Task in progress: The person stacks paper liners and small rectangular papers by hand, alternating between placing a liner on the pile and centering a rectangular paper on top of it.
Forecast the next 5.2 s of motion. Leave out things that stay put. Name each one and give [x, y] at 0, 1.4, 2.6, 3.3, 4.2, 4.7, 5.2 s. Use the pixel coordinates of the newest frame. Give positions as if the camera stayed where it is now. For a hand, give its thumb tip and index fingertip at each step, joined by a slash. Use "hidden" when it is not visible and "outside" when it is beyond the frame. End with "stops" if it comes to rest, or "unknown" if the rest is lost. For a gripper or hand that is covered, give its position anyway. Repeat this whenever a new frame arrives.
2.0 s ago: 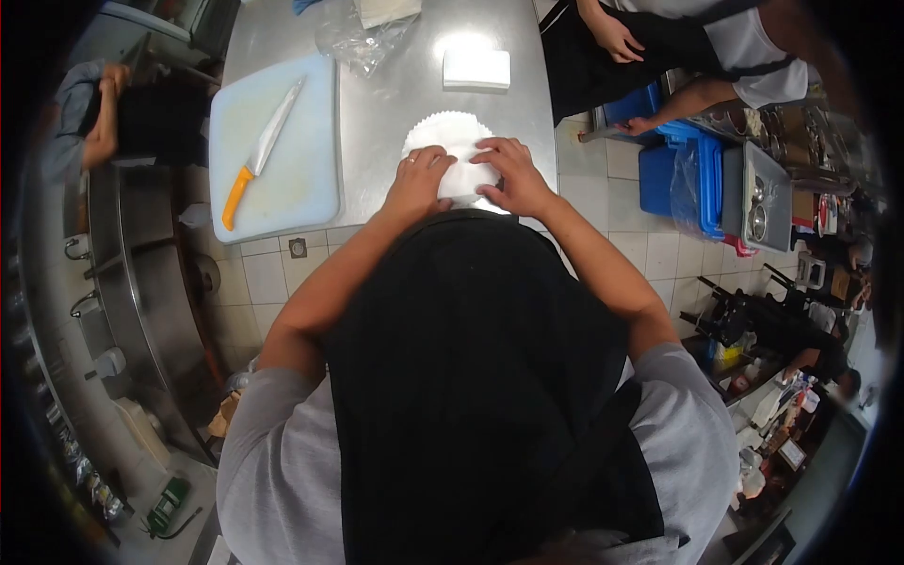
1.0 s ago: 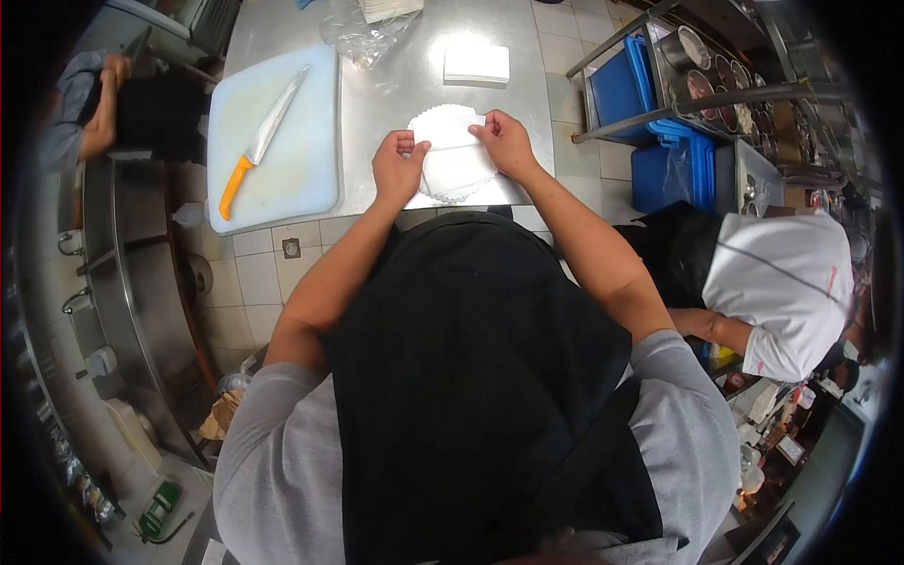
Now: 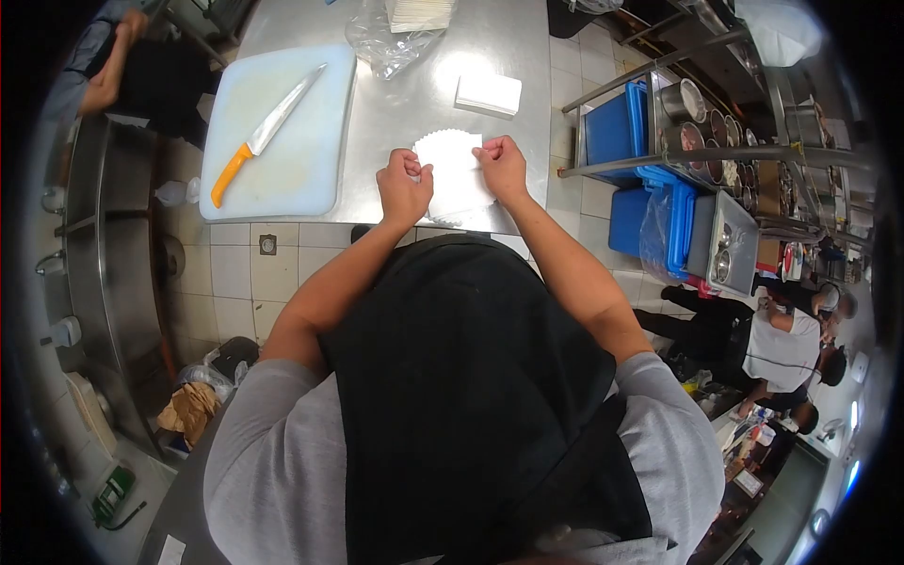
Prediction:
white rectangular paper: [452, 153] [444, 168] [459, 138] [493, 81] [491, 87] stops
left hand: [429, 168]/[415, 158] [447, 184]/[418, 140] [440, 154]/[433, 130] [468, 80]/[455, 71] [467, 87]/[455, 64] [481, 128]/[489, 84] [487, 132]/[493, 86]
right hand: [476, 150]/[487, 149] [441, 202]/[464, 151] [489, 142]/[480, 133] [517, 93]/[523, 93] [515, 106]/[522, 102] [490, 131]/[501, 90] [461, 103]/[490, 75]

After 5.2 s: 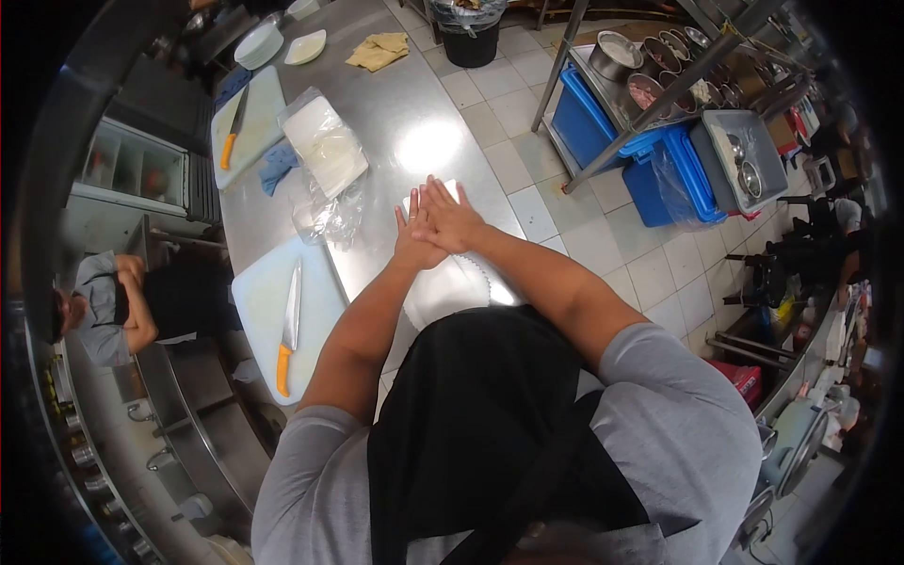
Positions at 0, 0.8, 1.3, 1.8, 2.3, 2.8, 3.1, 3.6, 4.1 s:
left hand: [455, 237]/[436, 192] [417, 299]/[398, 273] [453, 291]/[435, 262] [454, 244]/[431, 209] [442, 241]/[430, 209] [444, 306]/[435, 291] [446, 311]/[435, 298] [450, 307]/[443, 289] [472, 305]/[476, 287]
right hand: [416, 231]/[426, 186] [477, 236]/[475, 195] [467, 226]/[463, 189] [463, 221]/[446, 185] [459, 211]/[451, 200] [493, 257]/[489, 242] [421, 461]/[413, 455] [312, 541]/[293, 528] [324, 540]/[298, 522]

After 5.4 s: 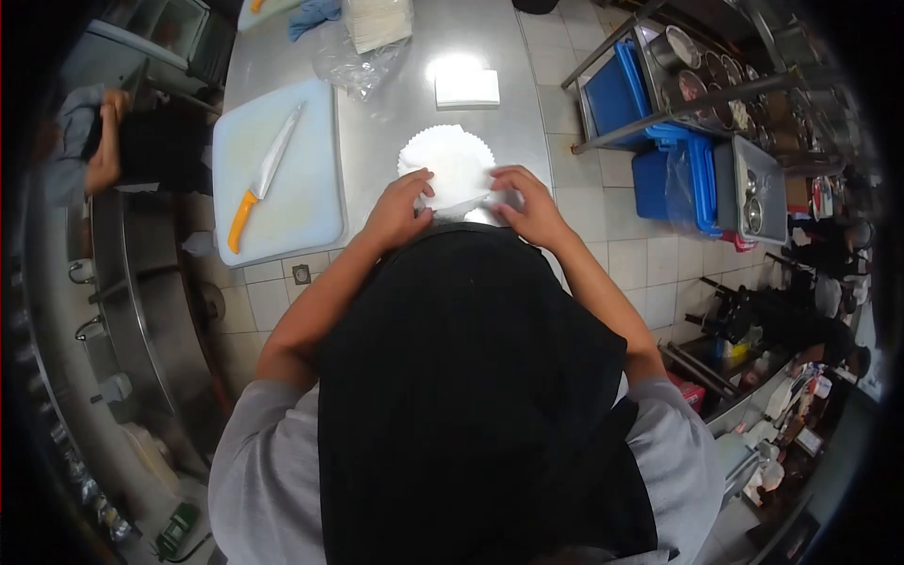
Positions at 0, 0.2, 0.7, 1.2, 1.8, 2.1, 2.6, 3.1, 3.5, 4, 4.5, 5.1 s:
white rectangular paper: [458, 184] [455, 181] [451, 194] [441, 165] [441, 159] [439, 156] [437, 153] [435, 173] hidden hidden hidden [447, 165]
left hand: [428, 210]/[428, 191] [424, 199]/[422, 192] [413, 192]/[421, 188] [421, 180]/[415, 164] [420, 174]/[399, 163] [419, 171]/[400, 163] [419, 172]/[402, 163] [420, 174]/[404, 164] [505, 178]/[485, 125] [480, 172]/[440, 135] [449, 188]/[420, 146] [452, 187]/[407, 147]
right hand: [497, 209]/[495, 186] [484, 196]/[472, 171] [487, 198]/[477, 181] [467, 159]/[469, 154] [461, 152]/[470, 148] unknown

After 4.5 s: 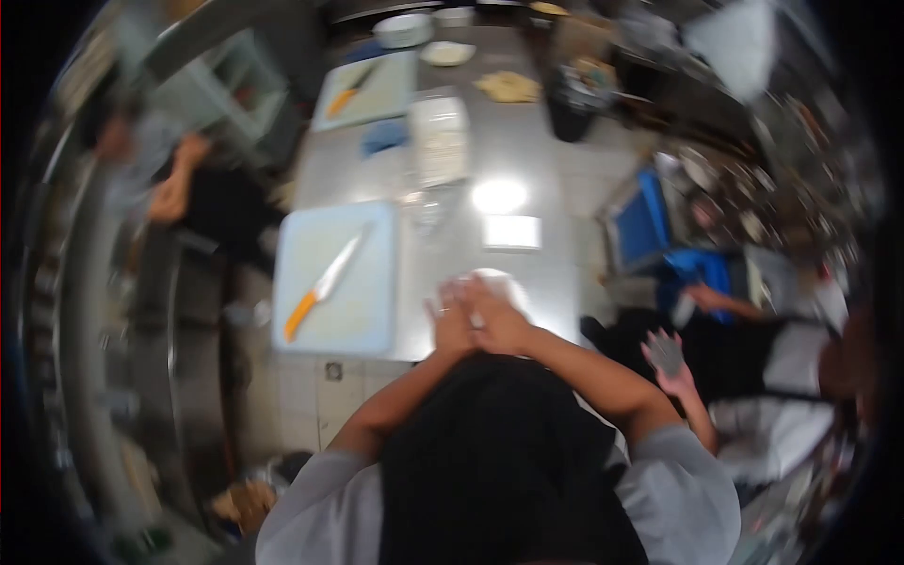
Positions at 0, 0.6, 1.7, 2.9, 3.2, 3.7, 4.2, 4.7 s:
white rectangular paper: hidden [489, 305] [491, 299] [487, 303] [489, 306] [483, 300] [479, 296] [495, 280]
left hand: [489, 323]/[467, 284] [492, 324]/[457, 284] [465, 314]/[473, 297] [462, 315]/[470, 303] [462, 315]/[470, 303] [463, 313]/[468, 300] [451, 295]/[481, 324] [482, 285]/[483, 279]
right hand: [471, 337]/[466, 287] [498, 315]/[520, 278] [511, 317]/[517, 287] [506, 305]/[502, 301] [507, 298]/[501, 298] [499, 296]/[500, 298] [501, 287]/[498, 282] [518, 282]/[519, 279]

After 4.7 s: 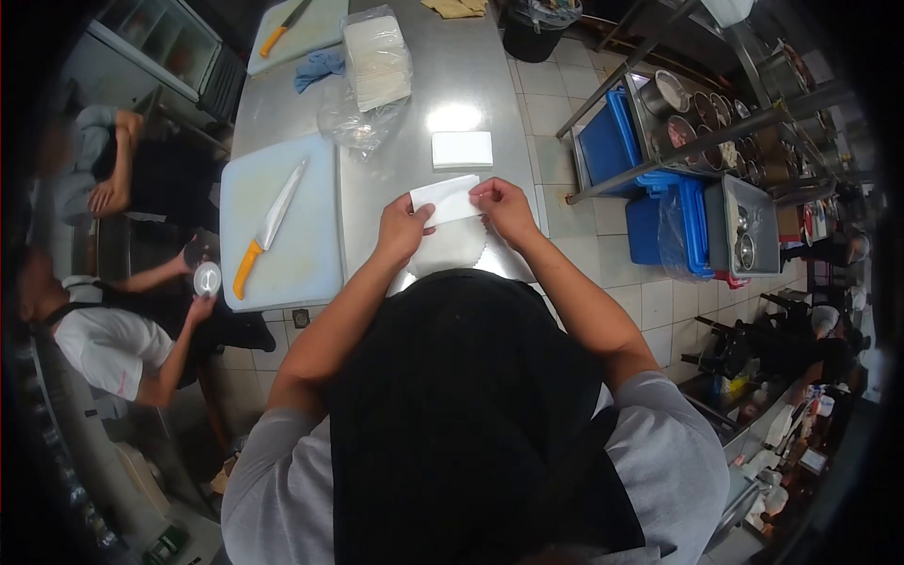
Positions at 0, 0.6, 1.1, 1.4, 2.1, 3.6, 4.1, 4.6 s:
white rectangular paper: [445, 199] [460, 144] stops
left hand: [431, 206]/[432, 200] [443, 144]/[426, 134] [437, 150]/[424, 140] [436, 150]/[423, 140] [418, 166]/[407, 161] [426, 276]/[420, 246] [418, 255]/[415, 246] [418, 247]/[411, 239]
right hand: [471, 200]/[473, 197] [482, 151]/[482, 146] [484, 153]/[484, 148] [484, 153]/[484, 148] [500, 156]/[503, 152] [469, 235]/[463, 229] [464, 244]/[461, 237] [462, 240]/[462, 231]

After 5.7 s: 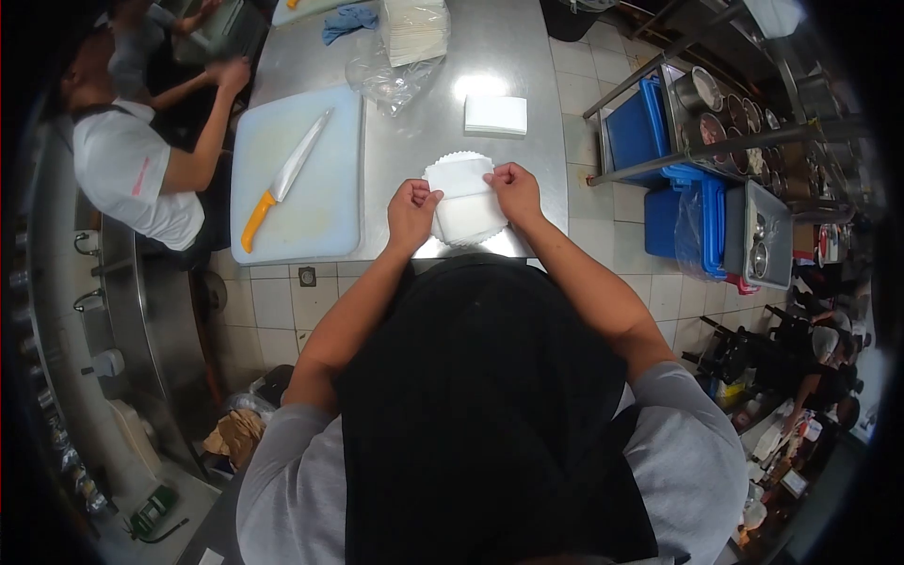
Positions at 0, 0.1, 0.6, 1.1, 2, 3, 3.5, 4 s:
white rectangular paper: [462, 184] [462, 182] [461, 179] [452, 195] hidden [467, 199] [463, 162] [491, 102]
left hand: [439, 192]/[430, 188] [439, 192]/[428, 187] [438, 191]/[427, 188] [440, 191]/[428, 187] [501, 215]/[475, 166] [442, 210]/[447, 186] [431, 175]/[439, 160] [469, 113]/[458, 102]
right hand: [485, 178]/[491, 177] [484, 176]/[492, 176] [484, 176]/[494, 176] [450, 225]/[454, 169] [462, 222]/[462, 176] [493, 203]/[485, 182] [488, 164]/[482, 157] [517, 113]/[515, 109]

